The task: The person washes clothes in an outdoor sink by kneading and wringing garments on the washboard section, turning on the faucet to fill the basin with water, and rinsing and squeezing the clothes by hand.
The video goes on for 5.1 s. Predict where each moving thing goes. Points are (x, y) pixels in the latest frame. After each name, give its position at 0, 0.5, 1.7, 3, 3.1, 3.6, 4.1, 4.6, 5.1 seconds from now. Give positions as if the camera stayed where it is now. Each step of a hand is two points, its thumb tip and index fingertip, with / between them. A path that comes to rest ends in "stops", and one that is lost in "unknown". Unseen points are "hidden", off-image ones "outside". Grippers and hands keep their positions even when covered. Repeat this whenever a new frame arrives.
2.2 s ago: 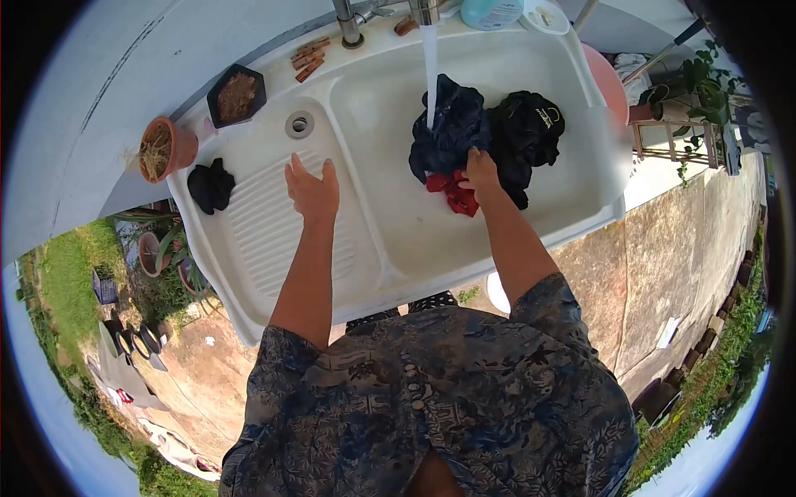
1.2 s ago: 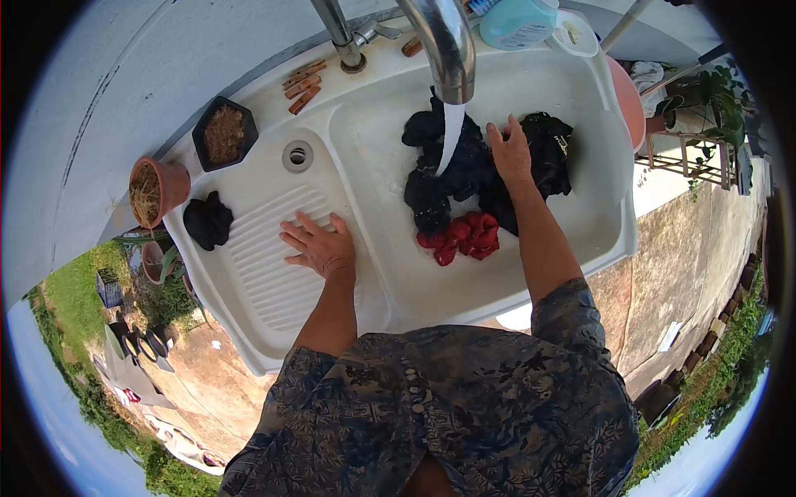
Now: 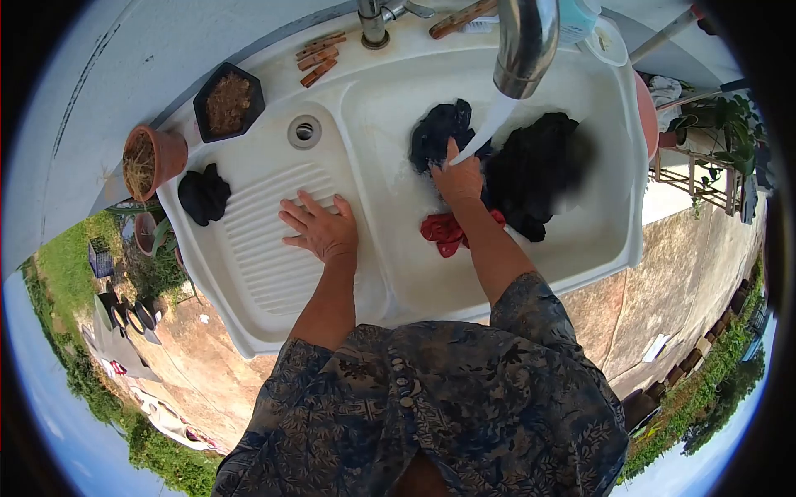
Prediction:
navy blue garment: (444, 139) (482, 158) (450, 168) (303, 242) (304, 264) (312, 265) (315, 260) stops
left hand: (335, 200)/(298, 192) (335, 200)/(298, 192) (337, 199)/(299, 191) (285, 217)/(277, 204) (302, 261)/(297, 245) (308, 261)/(298, 245) (304, 250)/(296, 236) (305, 243)/(292, 225) (303, 239)/(287, 220)
right hand: (434, 169)/(457, 141) (518, 146)/(499, 142) (470, 165)/(474, 152) (293, 215)/(299, 199) (304, 264)/(305, 251) (311, 265)/(312, 252) (306, 253)/(311, 239) (309, 245)/(311, 231) (309, 235)/(314, 217)

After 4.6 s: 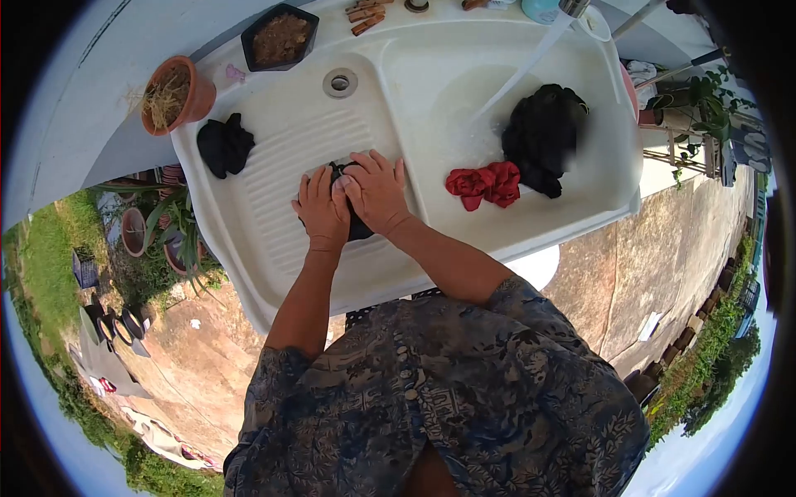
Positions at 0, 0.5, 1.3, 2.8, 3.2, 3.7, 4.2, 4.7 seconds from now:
navy blue garment: (348, 199) (350, 202) (349, 206) (317, 197) (334, 201) (321, 198) (324, 209) (332, 224)
left hand: (341, 185)/(327, 168) (338, 181)/(321, 163) (336, 181)/(329, 174) (310, 170)/(300, 147) (319, 182)/(314, 177) (322, 204)/(317, 196) (331, 210)/(324, 200) (339, 233)/(332, 223)
right hand: (347, 183)/(349, 171) (347, 176)/(351, 158) (341, 178)/(345, 166) (314, 152)/(320, 133) (331, 187)/(329, 172) (334, 201)/(333, 186) (341, 214)/(341, 199) (346, 233)/(348, 224)

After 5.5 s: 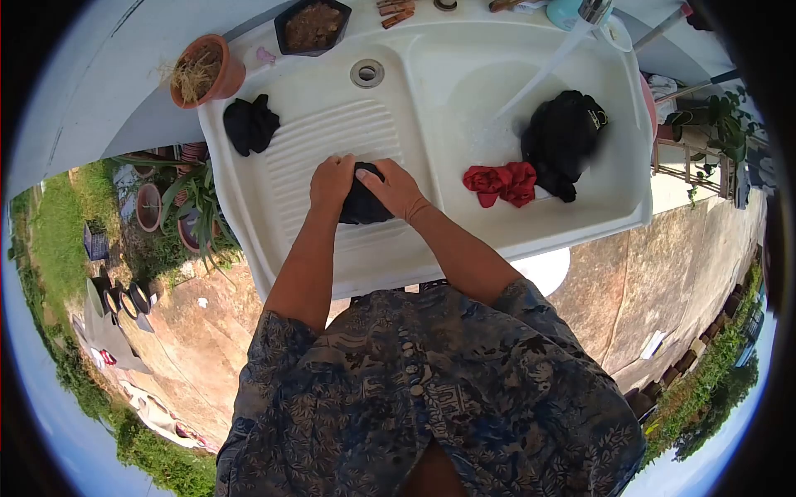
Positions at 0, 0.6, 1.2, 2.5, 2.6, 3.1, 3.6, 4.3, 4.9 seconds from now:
navy blue garment: (364, 196) (481, 133) (472, 127) (540, 101) (526, 107) (485, 109) (501, 107) (486, 126) (470, 116)
left hand: (348, 157)/(347, 166) (362, 132)/(329, 123) unknown
right hand: (372, 175)/(378, 174) (505, 138)/(530, 121) (503, 122)/(505, 122) (573, 95)/(553, 87) (558, 107)/(545, 104) (478, 141)/(482, 121) (512, 142)/(519, 116) (490, 116)/(498, 104) (488, 160)/(486, 126)

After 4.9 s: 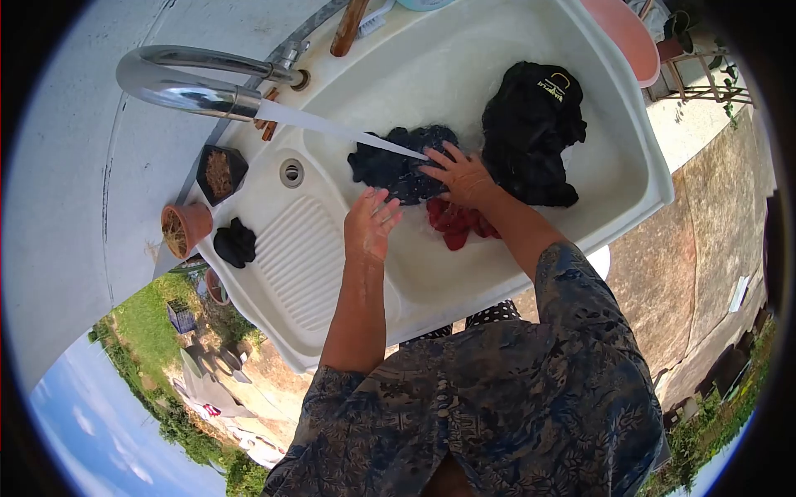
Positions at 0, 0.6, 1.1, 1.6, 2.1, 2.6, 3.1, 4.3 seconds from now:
navy blue garment: (403, 162) (414, 156) (382, 202) (422, 119) (407, 137) (367, 205) (408, 133) (283, 265)
left hand: (369, 192)/(373, 188) (370, 193)/(383, 195) (367, 168)/(389, 153) (340, 181)/(343, 177) (359, 194)/(371, 193) (359, 159)/(379, 147) (349, 163)/(345, 153) (239, 259)/(255, 243)
right hand: (440, 198)/(426, 162) (430, 161)/(437, 152) (366, 185)/(384, 176) (419, 145)/(429, 109) (420, 148)/(417, 141) (353, 201)/(363, 186) (443, 111)/(463, 91) (320, 236)/(301, 219)

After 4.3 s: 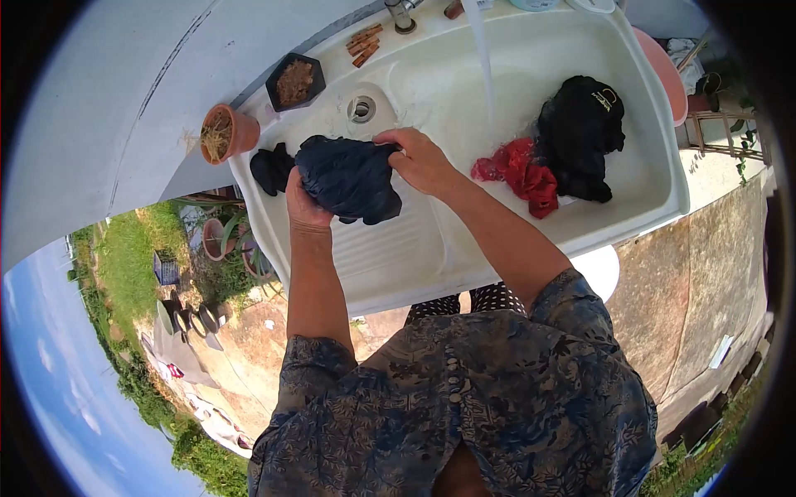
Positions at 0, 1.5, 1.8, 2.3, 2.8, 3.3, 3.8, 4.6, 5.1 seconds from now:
navy blue garment: (347, 178) (364, 219) (359, 189) (351, 188) (348, 190) (351, 189) (353, 202) (364, 211) (351, 211)
left hand: (300, 160)/(325, 147) (362, 233)/(360, 219) (339, 159)/(329, 153) (322, 150)/(317, 152) (336, 156)/(333, 156) (349, 163)/(343, 162) (354, 210)/(353, 209) (346, 188)/(342, 185) (327, 229)/(318, 233)
right hand: (397, 157)/(380, 139) (367, 233)/(369, 222) (354, 155)/(361, 145) (355, 151)/(358, 138) (347, 150)/(353, 137) (340, 148)/(346, 144) (362, 209)/(366, 209) (364, 200)/(367, 188) (493, 197)/(506, 182)

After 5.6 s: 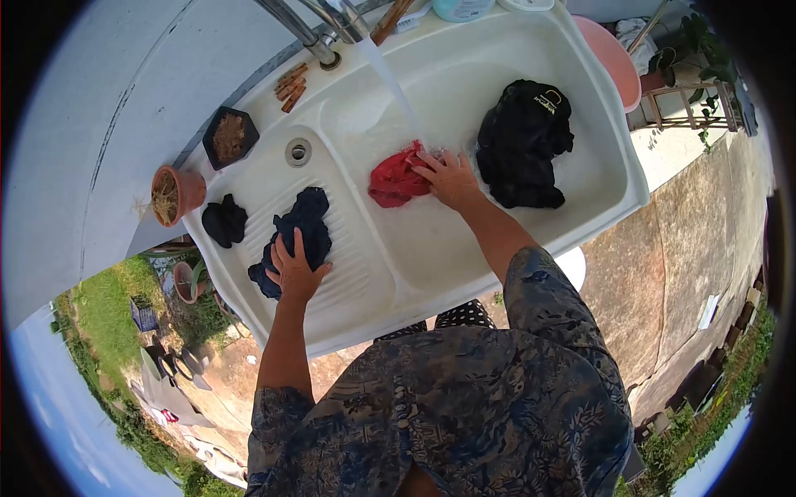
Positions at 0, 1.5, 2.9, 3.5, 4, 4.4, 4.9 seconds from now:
navy blue garment: (296, 239) (292, 241) hidden (289, 244) (432, 186) (491, 193) (440, 218)
red garment: (400, 176) (433, 156) (433, 173) (428, 223) (504, 206) stops
right hand: (427, 189)/(409, 170) (447, 182)/(461, 178) (405, 205)/(423, 168) (438, 228)/(436, 216) (489, 175)/(453, 172) (534, 139)/(486, 134) (473, 194)/(461, 204)

